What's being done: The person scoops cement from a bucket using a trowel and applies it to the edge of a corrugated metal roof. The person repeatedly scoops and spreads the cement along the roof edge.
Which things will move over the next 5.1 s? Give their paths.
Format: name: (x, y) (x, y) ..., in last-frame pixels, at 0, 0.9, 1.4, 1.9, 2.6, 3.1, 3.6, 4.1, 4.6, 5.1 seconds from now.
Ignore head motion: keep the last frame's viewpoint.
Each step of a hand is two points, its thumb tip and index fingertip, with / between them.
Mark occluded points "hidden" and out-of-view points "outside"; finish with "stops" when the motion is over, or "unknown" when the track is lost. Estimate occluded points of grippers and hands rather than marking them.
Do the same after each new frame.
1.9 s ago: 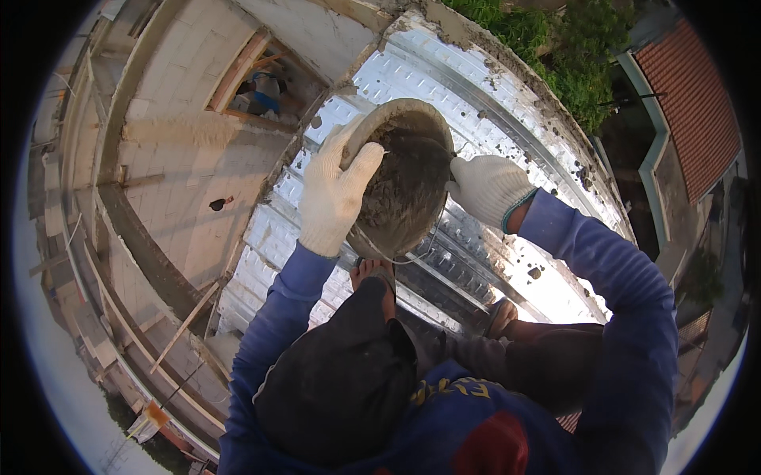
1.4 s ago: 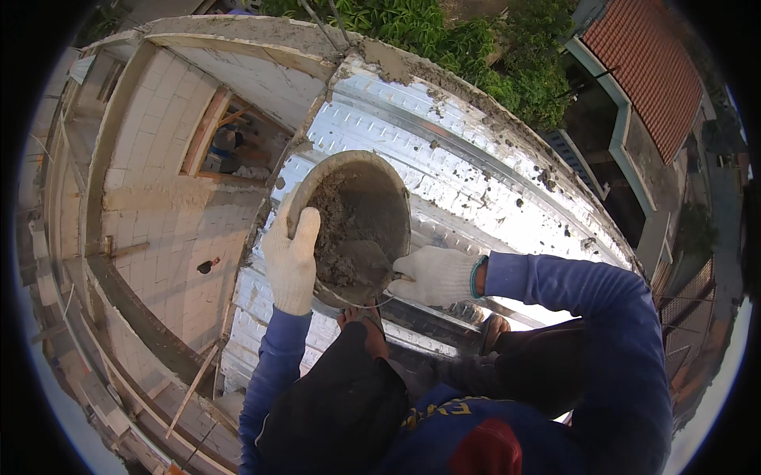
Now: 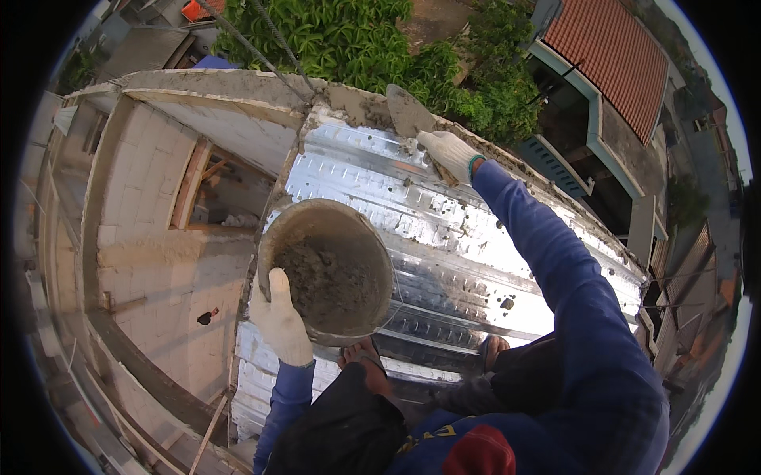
grey cement bucket: (326, 271) (330, 267) (322, 271) (319, 273) (321, 273) (331, 275) (342, 289) (341, 285) (329, 274) (327, 271)
trowel with wooden handle: (415, 121) (443, 141) (378, 135) (370, 134) (480, 172) (344, 264) (377, 278) (365, 302) (368, 294) (486, 130)
left hand: (274, 273)/(274, 260) (275, 266)/(275, 253) (269, 270)/(270, 258) (266, 270)/(264, 259) (269, 258)/(272, 246) (277, 248)/(285, 239) (314, 278)/(306, 251) (300, 275)/(292, 252) (264, 276)/(274, 261) (260, 277)/(268, 262)
right hand: (419, 138)/(419, 150) (446, 147)/(438, 153) (377, 140)/(382, 160) (379, 158)/(391, 172) (496, 192)/(500, 205) (398, 278)/(396, 269) (402, 289)/(400, 282) (390, 320)/(400, 314) (400, 316)/(408, 321) (497, 159)/(506, 159)

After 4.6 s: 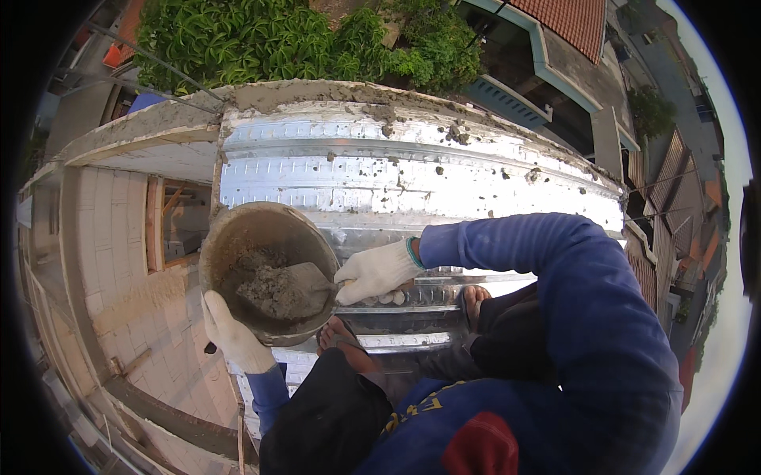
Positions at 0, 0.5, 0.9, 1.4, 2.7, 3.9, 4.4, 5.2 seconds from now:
grey cement bucket: (269, 273) (264, 272) (262, 274) (263, 270) (263, 272) (262, 271) (257, 277) (331, 249)
trowel with wooden handle: (309, 283) (391, 80) (375, 100) (342, 101) (410, 91) (442, 134) (378, 144) (331, 232)
left hand: (208, 295)/(217, 278) (204, 297)/(212, 281) (202, 299)/(211, 282) (204, 293)/(212, 280) (204, 292)/(210, 279) (201, 288)/(207, 273) (213, 290)/(206, 271) (295, 269)/(279, 228)
right hand: (344, 296)/(359, 298) (411, 106)/(422, 103) (411, 129)/(418, 121) (349, 109)/(352, 131) (422, 85)/(434, 100) (460, 145)/(464, 158) (391, 165)/(404, 174) (377, 259)/(374, 244)

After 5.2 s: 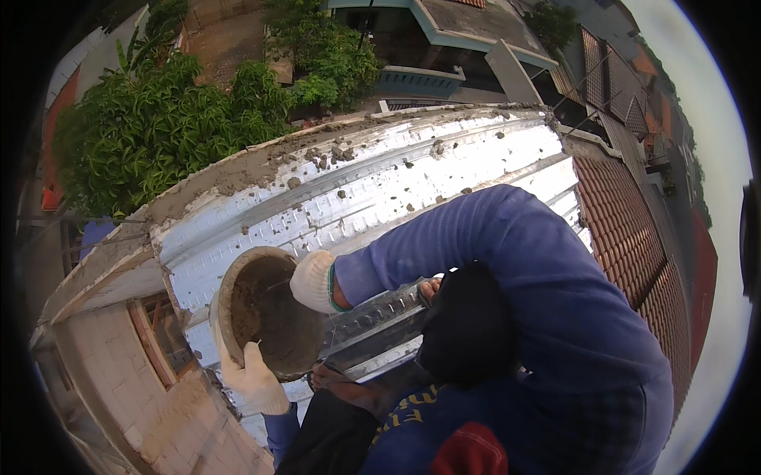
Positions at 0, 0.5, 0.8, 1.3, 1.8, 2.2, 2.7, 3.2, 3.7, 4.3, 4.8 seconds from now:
grey cement bucket: (269, 315) (261, 315) (251, 316) (250, 317) (250, 318) (250, 317) (252, 316) (254, 313) (251, 318) (252, 313) (243, 325)
trowel with wooden handle: (271, 297) (288, 337) (295, 304) (328, 119) (339, 136) (356, 153) (303, 161) (353, 126) (379, 128) (288, 163) (324, 185)
left hand: (247, 344)/(221, 317) (237, 349)/(220, 330) (224, 354)/(211, 336) (226, 354)/(211, 341) (226, 353)/(210, 339) (224, 353)/(209, 336) (228, 352)/(212, 337) (227, 347)/(212, 334) (225, 357)/(207, 340) (224, 348)/(211, 332) (219, 361)/(207, 348)
right hand: (320, 302)/(313, 290) (326, 341)/(336, 335) (340, 308)/(342, 309) (362, 135)/(370, 128) (381, 150)/(384, 142) (369, 167)/(373, 184) (322, 167)/(326, 182) (385, 137)/(390, 129) (392, 135)/(388, 146) (302, 169)/(321, 176) (330, 208)/(338, 215)

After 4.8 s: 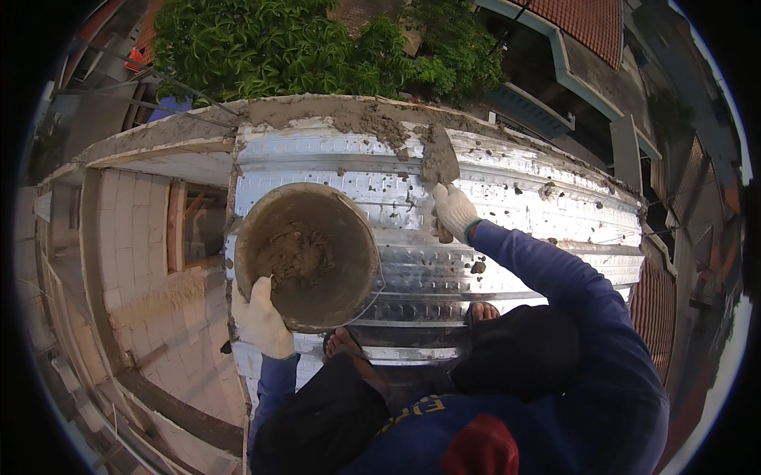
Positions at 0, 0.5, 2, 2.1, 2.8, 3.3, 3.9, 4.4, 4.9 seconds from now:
grey cement bucket: (306, 256) (293, 258) (294, 260) (292, 263) (295, 260) (297, 257) (252, 310) outside outside
trowel with wooden handle: (441, 166) (401, 151) (383, 123) (365, 128) (461, 142) (394, 168) (339, 206) (341, 220) (341, 220)
left hand: (262, 279)/(254, 259) (255, 284)/(249, 264) (267, 295)/(261, 283) (267, 294)/(261, 282) (268, 291)/(265, 280) (276, 279)/(269, 266) (294, 348)/(284, 336) outside (288, 469)/(290, 468)
right hand: (437, 190)/(438, 200) (404, 180)/(404, 196) (400, 153)/(416, 145) (390, 153)/(406, 146) (472, 165)/(475, 178) (457, 209)/(457, 206) (362, 229)/(351, 208) (332, 282)/(310, 258) (333, 283)/(309, 260)

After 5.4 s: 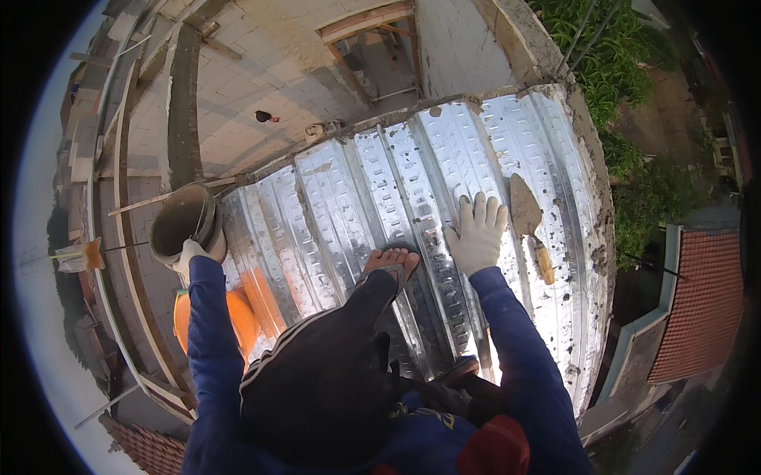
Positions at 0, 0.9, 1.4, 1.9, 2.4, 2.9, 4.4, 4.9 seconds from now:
grey cement bucket: (184, 223) (185, 238) (184, 252) stops
left hand: (194, 227)/(191, 236) (176, 237)/(188, 248) (215, 242)/(226, 262) (286, 272)/(256, 269) (288, 271)/(258, 268) (279, 253)/(247, 254) (282, 246)/(245, 243) (283, 257)/(278, 254)
right hand: (451, 228)/(468, 198) (453, 225)/(471, 196) (455, 224)/(471, 196) (460, 223)/(476, 192) (464, 226)/(478, 191) (463, 228)/(478, 193) (451, 184)/(492, 151) (461, 154)/(478, 148)

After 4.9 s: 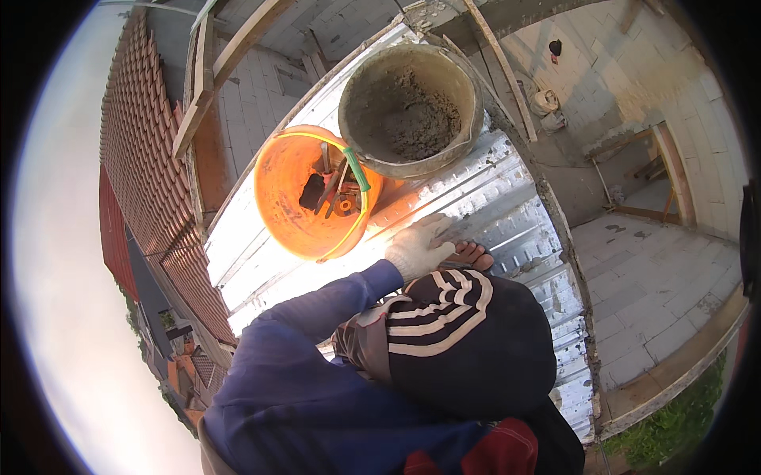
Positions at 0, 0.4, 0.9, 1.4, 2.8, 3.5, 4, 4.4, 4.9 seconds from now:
grey cement bucket: (408, 109) (410, 94) (555, 106) (665, 321) hidden hidden hidden hidden hidden
grey cement bucket: (458, 152) (450, 128) (573, 179) (629, 277) hidden hidden hidden hidden hidden
left hand: (448, 250)/(445, 222) (389, 131)/(411, 132) (471, 142)/(488, 110) (623, 330)/(613, 297) (520, 183)/(506, 136) (510, 175)/(503, 132) (509, 174)/(503, 131) (519, 179)/(507, 136) (275, 157)/(275, 147)
right hand: (559, 377)/(563, 380) (601, 330)/(613, 318) (582, 323)/(598, 297) (642, 381)/(649, 373) (608, 335)/(625, 321) (568, 434)/(574, 443) (527, 382)/(532, 391) (543, 369)/(551, 376) (659, 341)/(670, 335)

